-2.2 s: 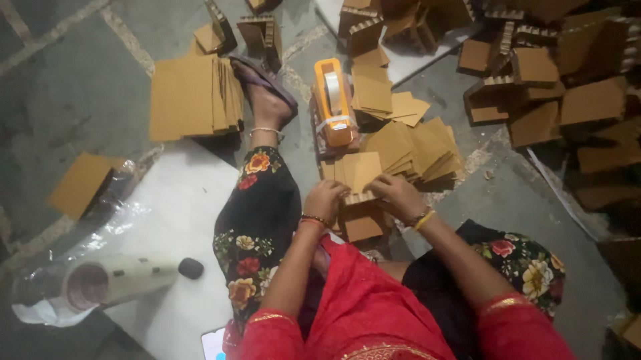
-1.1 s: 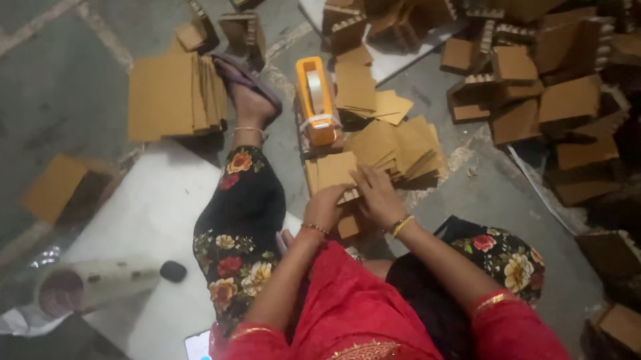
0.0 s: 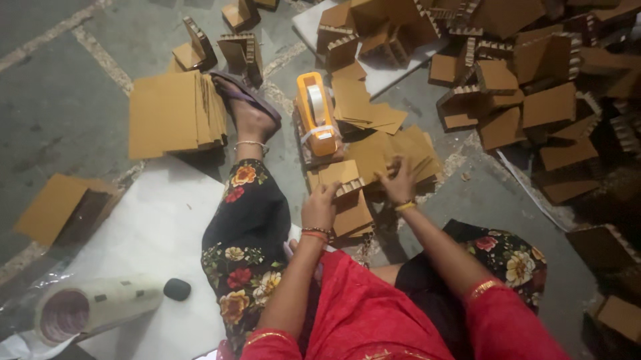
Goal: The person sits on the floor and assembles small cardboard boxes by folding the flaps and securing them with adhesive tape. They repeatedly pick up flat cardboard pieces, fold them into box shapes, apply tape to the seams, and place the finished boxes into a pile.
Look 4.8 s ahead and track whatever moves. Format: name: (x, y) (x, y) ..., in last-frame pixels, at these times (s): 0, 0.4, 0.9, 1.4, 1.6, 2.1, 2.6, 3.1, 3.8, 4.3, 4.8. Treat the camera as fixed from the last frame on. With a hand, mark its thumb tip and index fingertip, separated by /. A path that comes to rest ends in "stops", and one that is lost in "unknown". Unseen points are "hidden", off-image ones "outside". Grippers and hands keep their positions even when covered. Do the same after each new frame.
honeycomb cardboard corner piece: (349, 200) (352, 203) (351, 211) (356, 206) (351, 190) (344, 180) (348, 180) (365, 186) (343, 185) (346, 184) (353, 185)
flat brown cardboard sheet: (411, 152) (408, 164) (357, 223) (356, 222) (349, 208) hidden hidden hidden hidden hidden hidden
left hand: (328, 201)/(338, 184) (328, 199)/(341, 185) (340, 210)/(350, 192) (338, 206)/(344, 187) (329, 186)/(336, 172) (326, 179)/(331, 161) (327, 178)/(335, 164) (347, 190)/(352, 184) (330, 190)/(307, 161) (334, 189)/(339, 173) (340, 185)/(343, 171)
right hand: (375, 174)/(388, 161) (433, 148)/(431, 143) (361, 206)/(355, 197) (369, 201)/(369, 180) (361, 187)/(364, 170) (349, 155)/(350, 157) (347, 163)/(353, 150) (366, 173)/(360, 170) (357, 186)/(351, 171) (336, 127)/(342, 130) (367, 188)/(376, 177)

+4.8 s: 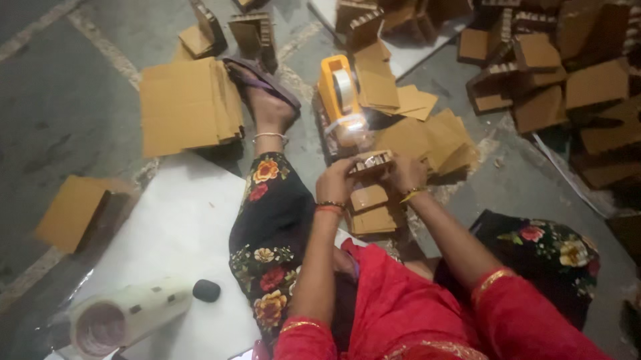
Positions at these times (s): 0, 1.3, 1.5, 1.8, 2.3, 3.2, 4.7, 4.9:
honeycomb cardboard corner piece: (369, 174) (370, 176) (362, 172) (364, 172) (370, 166) (400, 204) outside outside
honeycomb cardboard corner piece: (364, 31) (364, 31) (364, 31) (364, 31) (364, 31) (364, 31) (353, 43) (381, 31)
honeycomb cardboard corner piece: (354, 11) (354, 11) (354, 11) (354, 11) (354, 11) (354, 11) (344, 11) outside
left hand: (357, 176)/(360, 160) (359, 182)/(359, 156) (348, 179)/(348, 161) (349, 177)/(353, 162) (352, 178)/(354, 162) (382, 212)/(393, 203) (371, 190)/(361, 171) (371, 188)/(363, 168)
right hand: (383, 176)/(392, 165) (371, 180)/(372, 162) (374, 166)/(369, 152) (346, 115)/(353, 119) (372, 182)/(381, 176) (399, 186)/(398, 181) (356, 29)/(356, 25) (400, 14)/(401, 19)

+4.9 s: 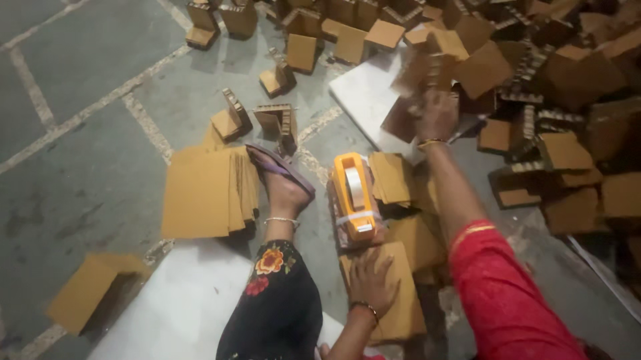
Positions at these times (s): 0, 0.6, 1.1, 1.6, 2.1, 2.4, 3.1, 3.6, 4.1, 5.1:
honeycomb cardboard corner piece: (409, 118) (522, 224) (544, 236) (400, 306) (401, 303) (401, 298) (403, 298) (398, 296) (402, 307) (397, 301)
honeycomb cardboard corner piece: (424, 75) (549, 199) (565, 215) (571, 232) stops
flat brown cardboard sheet: hidden hidden hidden (480, 241) (480, 241) (480, 241) (473, 239) (455, 240) (418, 345) (403, 329)
left hand: (397, 281)/(389, 256) (394, 276)/(386, 253) (390, 287)/(368, 242) (366, 266)/(365, 233) (390, 272)/(380, 251) (384, 292)/(387, 276) (385, 299)/(392, 281) (380, 292)/(385, 276) (384, 295)/(394, 281) (380, 297)/(388, 277)
right hand: (429, 100)/(429, 104) (553, 220)/(574, 213) (579, 245)/(593, 227) (424, 289)/(410, 282) (425, 290)/(413, 279) (424, 285)/(424, 272) (420, 275)/(427, 248) (488, 240)/(491, 231) (431, 337)/(430, 321) (409, 300)/(411, 292)

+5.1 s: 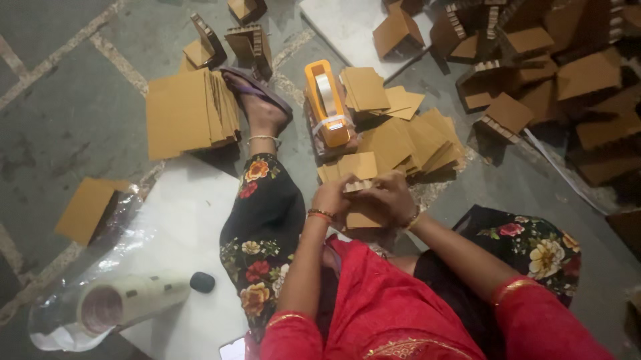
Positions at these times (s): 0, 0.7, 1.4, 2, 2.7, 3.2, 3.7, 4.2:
honeycomb cardboard corner piece: (363, 200) (351, 184) (358, 176) (354, 178) (347, 165) (348, 182) (353, 176) (357, 173)
flat brown cardboard sheet: (365, 215) (352, 203) (351, 195) (351, 194) hidden hidden hidden hidden
left hand: (348, 198)/(354, 179) (331, 187)/(338, 168) (338, 178)/(343, 161) (334, 181)/(345, 162) (330, 170)/(315, 167) (336, 184)/(321, 158) (331, 175)/(340, 158) (334, 177)/(343, 156)
right hand: (372, 196)/(372, 187) (355, 164)/(355, 145) (361, 174)/(368, 178) (348, 153)/(359, 154) (367, 188)/(371, 167) (358, 172)/(347, 157) (350, 112)/(350, 115) (363, 173)/(373, 178)

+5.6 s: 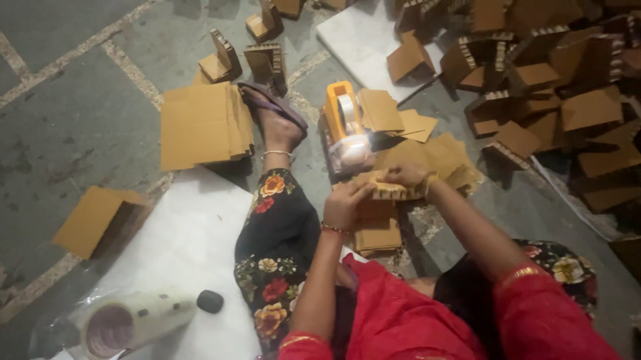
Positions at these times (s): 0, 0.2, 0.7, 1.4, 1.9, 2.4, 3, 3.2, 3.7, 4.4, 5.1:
honeycomb cardboard corner piece: (385, 189) (391, 194) (380, 190) (367, 187) (374, 188) (369, 182) (406, 204) (419, 238) hidden hidden hidden
honeycomb cardboard corner piece: (514, 144) (514, 144) (514, 144) (514, 144) (514, 144) (514, 144) (514, 144) (514, 144) (514, 144) (439, 143) (406, 218)
left hand: (359, 195)/(373, 185) (372, 204)/(383, 192) (378, 212)/(372, 178) (361, 186)/(362, 178) (362, 183)/(364, 175) (354, 186)/(360, 175) (386, 211)/(386, 195) (376, 203)/(382, 213) (372, 219)/(368, 209) (361, 227)/(348, 207) (362, 202)/(360, 177)
right hand: (382, 177)/(384, 178) (403, 185)/(398, 180) (390, 207)/(386, 191) (363, 136)/(368, 133) (378, 192)/(382, 201) (356, 164)/(359, 165) (427, 191)/(412, 187) (434, 231)/(421, 206) (515, 120)/(524, 115) (444, 172)/(447, 164) (401, 213)/(397, 206)

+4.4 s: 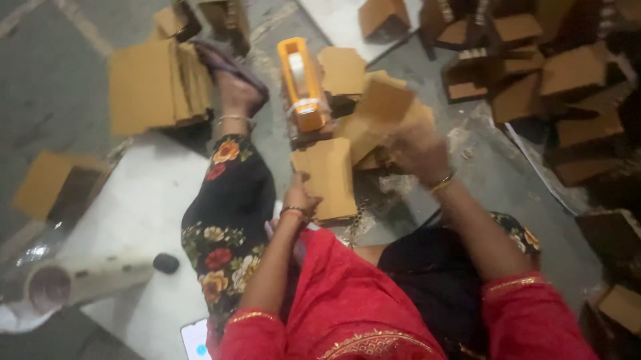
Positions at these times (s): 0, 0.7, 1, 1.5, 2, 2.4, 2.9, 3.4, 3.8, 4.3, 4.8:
honeycomb cardboard corner piece: (381, 112) (348, 192) (330, 196) (328, 198) (336, 196) (334, 195) (331, 194) (331, 192) stops
flat brown cardboard sheet: hidden (401, 129) (401, 129) (401, 129) (404, 125) (379, 122) (340, 211) (340, 208) (344, 207) (336, 212) (335, 209)
left hand: (319, 200)/(308, 180) (323, 175)/(321, 149) (325, 169)/(322, 143) (323, 190)/(320, 180) (320, 189)/(321, 175) (319, 187)/(319, 172) (322, 191)/(324, 173) (326, 210)/(324, 176) (330, 207)/(323, 174) (329, 200)/(324, 174) (326, 192)/(325, 174)
right hand: (393, 144)/(396, 136) (351, 187)/(347, 179) (332, 190)/(329, 180) (322, 198)/(316, 175) (381, 146)/(384, 140) (399, 124)/(408, 109) (350, 194)/(353, 182) (348, 187)/(356, 181) (349, 209)/(360, 185) (342, 199)/(353, 186) (347, 189)/(349, 175)

